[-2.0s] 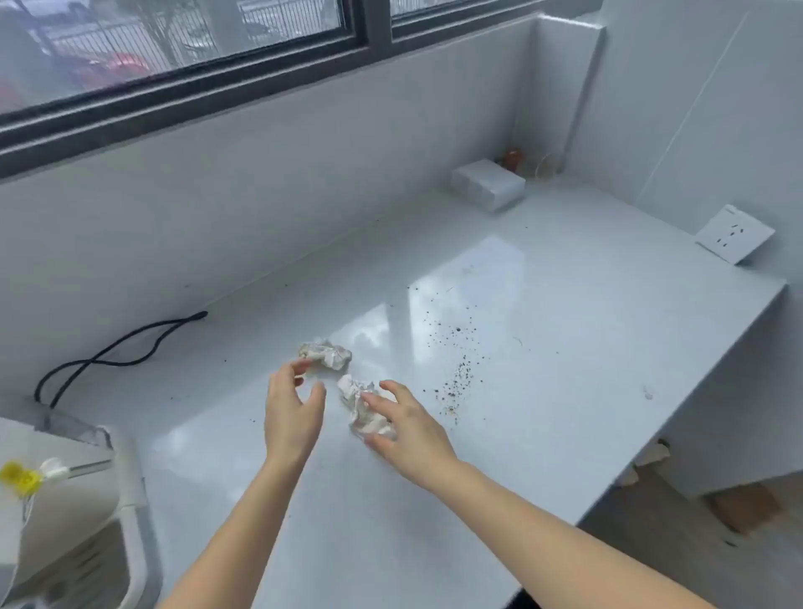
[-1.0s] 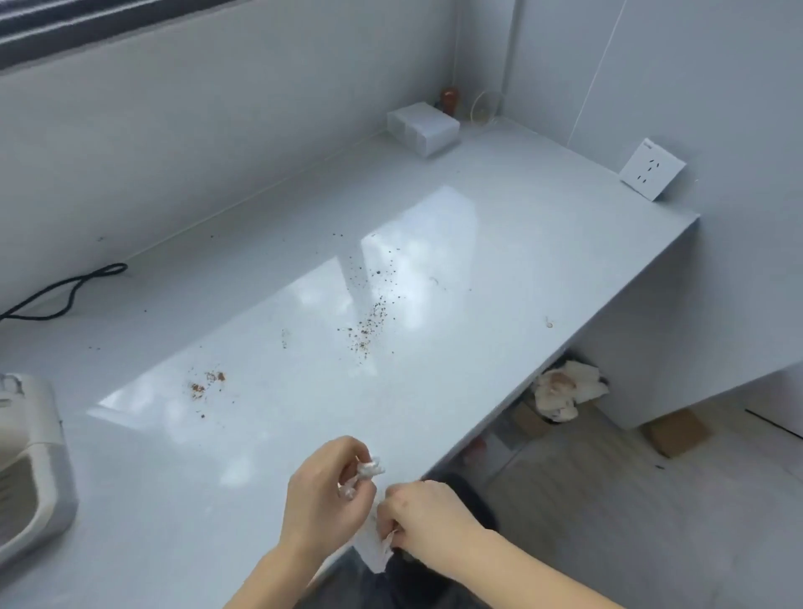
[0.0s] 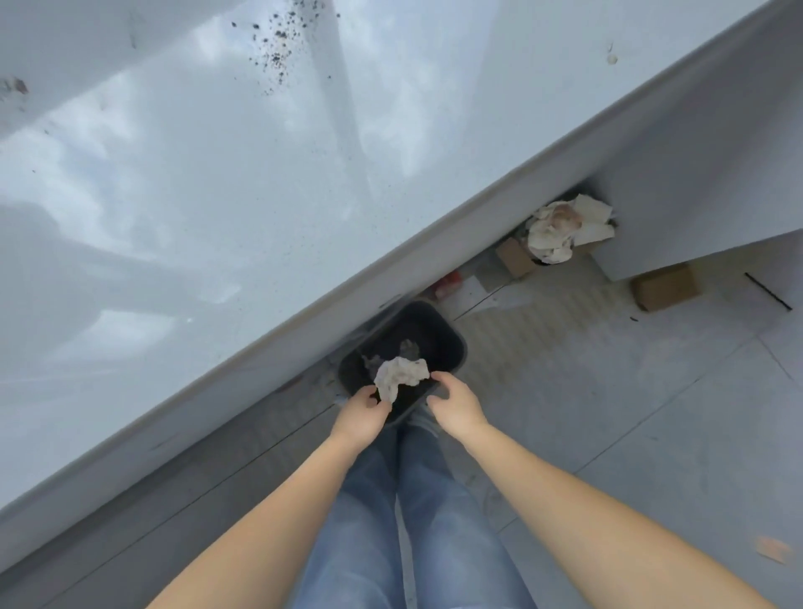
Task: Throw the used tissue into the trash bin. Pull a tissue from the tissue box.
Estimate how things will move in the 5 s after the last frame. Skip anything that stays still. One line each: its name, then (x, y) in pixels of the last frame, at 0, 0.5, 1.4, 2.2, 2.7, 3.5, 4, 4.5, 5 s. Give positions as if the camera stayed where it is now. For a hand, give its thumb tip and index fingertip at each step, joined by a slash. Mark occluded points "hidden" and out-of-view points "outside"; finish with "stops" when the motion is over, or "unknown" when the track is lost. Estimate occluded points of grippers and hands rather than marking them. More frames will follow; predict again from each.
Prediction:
left hand: (387, 403)/(377, 386) (435, 374)/(417, 303) unknown
right hand: (434, 397)/(432, 373) (420, 337)/(406, 303) unknown

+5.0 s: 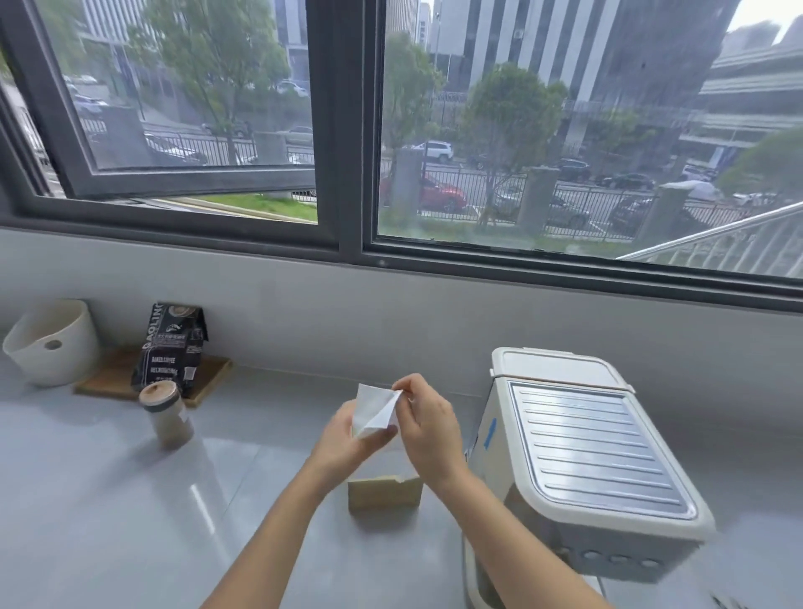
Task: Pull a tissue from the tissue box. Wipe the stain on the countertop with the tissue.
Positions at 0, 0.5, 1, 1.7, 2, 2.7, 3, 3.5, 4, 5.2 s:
flat folded white tissue: (379, 429) (490, 574) outside outside outside outside outside outside outside outside
left hand: (399, 425)/(397, 410) (483, 521)/(482, 509) outside outside outside outside outside outside outside/(673, 579) outside
right hand: (402, 396)/(391, 401) (518, 559)/(493, 523) outside outside outside outside outside outside outside outside

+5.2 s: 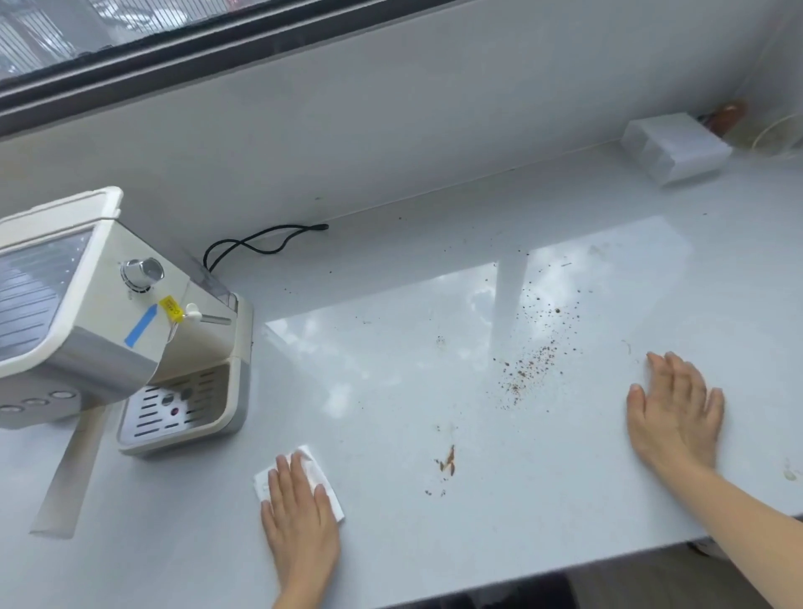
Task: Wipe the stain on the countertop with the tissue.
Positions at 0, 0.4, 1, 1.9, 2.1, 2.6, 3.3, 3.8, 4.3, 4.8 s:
flat folded white tissue: (299, 486) (430, 453) (349, 499) (432, 353) (428, 387) (357, 511) (637, 524) (731, 463) (603, 465) (620, 464)
left hand: (316, 489)/(294, 456) (450, 462)/(443, 414) (367, 502)/(337, 464) (436, 370)/(455, 339) (433, 405)/(452, 370) (377, 508)/(342, 473) (619, 511)/(565, 506) (461, 478)/(468, 446) (355, 439)/(341, 407) (354, 413)/(340, 390)
right hand: (641, 391)/(661, 363) (640, 388)/(656, 360) (640, 391)/(653, 365) (643, 389)/(652, 364) (643, 392)/(652, 365) (649, 389)/(656, 364) (657, 527)/(638, 513) (687, 444)/(675, 423) (562, 450)/(570, 406) (615, 451)/(606, 409)

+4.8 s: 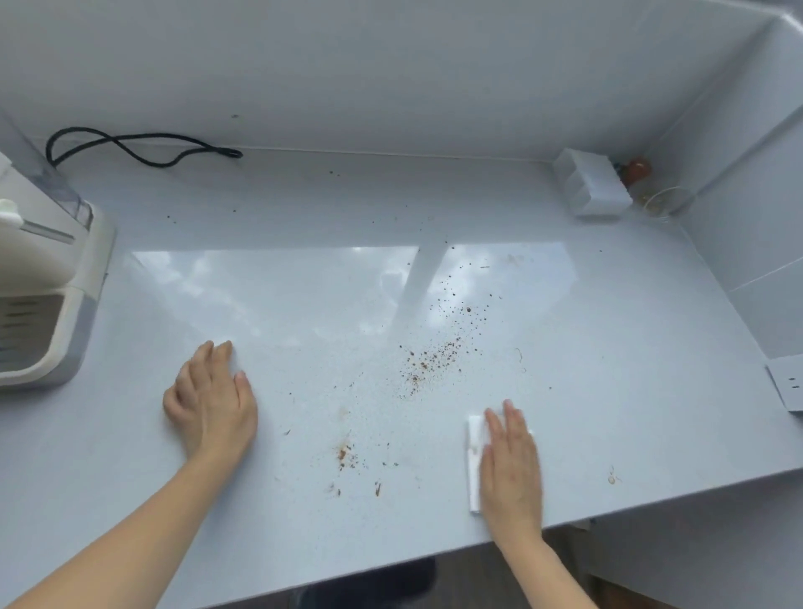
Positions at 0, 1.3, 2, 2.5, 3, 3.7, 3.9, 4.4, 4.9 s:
flat folded white tissue: (492, 461) (529, 332) (390, 364) (475, 334) (384, 409) (489, 322) (460, 384) (494, 322) (510, 440)
left hand: (234, 382)/(221, 353) (222, 451)/(181, 431) (224, 449)/(184, 430) (225, 449)/(180, 430) (222, 453)/(180, 429) (237, 443)/(208, 416) (236, 442)/(207, 416) (236, 441)/(207, 414) (247, 441)/(212, 419)
right hand: (490, 449)/(491, 410) (523, 326)/(541, 301) (373, 364)/(366, 322) (463, 323)/(466, 289) (364, 414)/(348, 371) (479, 312)/(488, 282) (448, 379)/(437, 340) (480, 315)/(472, 282) (501, 446)/(496, 401)

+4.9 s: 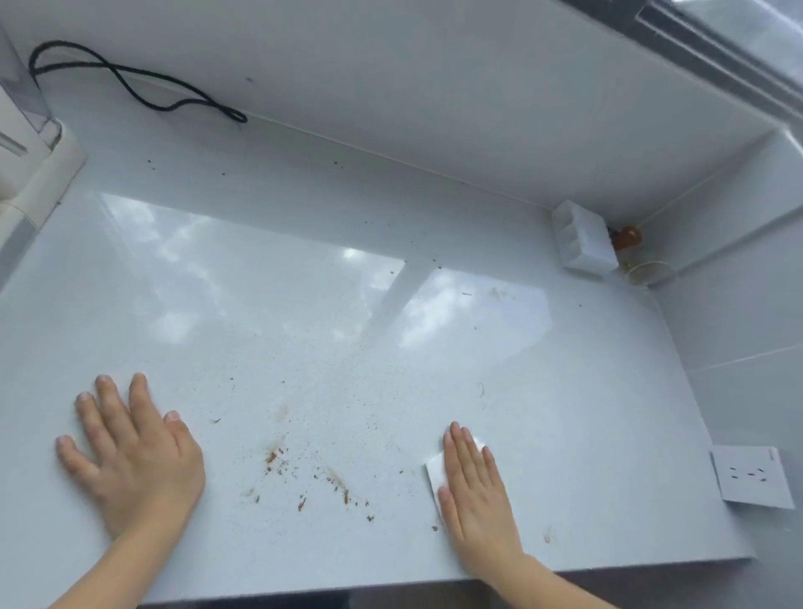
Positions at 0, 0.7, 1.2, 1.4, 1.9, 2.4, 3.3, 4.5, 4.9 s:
flat folded white tissue: (457, 477) (346, 467) (319, 460) (355, 461) (397, 345) (277, 467) (313, 462) (246, 560) (349, 448)
left hand: (169, 418)/(138, 385) (115, 428)/(129, 386) (101, 425)/(112, 382) (120, 466)/(82, 434) (168, 480)/(132, 455) (146, 500)/(128, 463) (51, 475)/outside (39, 473)/(11, 446) (4, 462)/outside
right hand: (446, 481)/(452, 433) (398, 459)/(432, 423) (304, 441)/(330, 390) (336, 450)/(346, 393) (383, 342)/(379, 301) (249, 476)/(217, 425) (293, 458)/(292, 399) (250, 587)/(212, 537) (326, 442)/(335, 384)

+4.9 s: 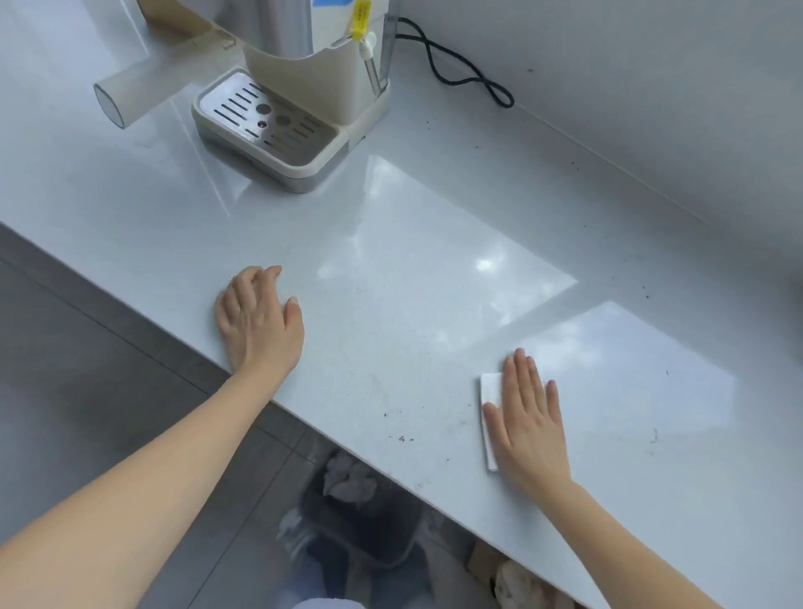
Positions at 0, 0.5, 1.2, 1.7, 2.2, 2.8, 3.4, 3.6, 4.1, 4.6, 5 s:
flat folded white tissue: (506, 418) (339, 333) (559, 408) (429, 478) (677, 415) (582, 577) (597, 345) (501, 279) (431, 414) (461, 231) (321, 350)
left hand: (286, 302)/(274, 272) (277, 289)/(264, 259) (319, 329)/(303, 289) (336, 321)/(316, 293) (451, 345)/(434, 313) (445, 351)/(439, 314) (346, 301)/(344, 264) (348, 295)/(346, 262) (328, 287)/(320, 257) (284, 271)/(280, 236) (278, 262)/(282, 236)
right hand: (493, 401)/(516, 357) (324, 316)/(343, 273) (553, 392)/(583, 362) (413, 466)/(423, 406) (678, 402)/(701, 379) (575, 545)/(603, 504) (596, 333)/(626, 315) (492, 265)/(510, 234) (417, 401)/(417, 349) (459, 218)/(488, 202) (311, 329)/(328, 286)

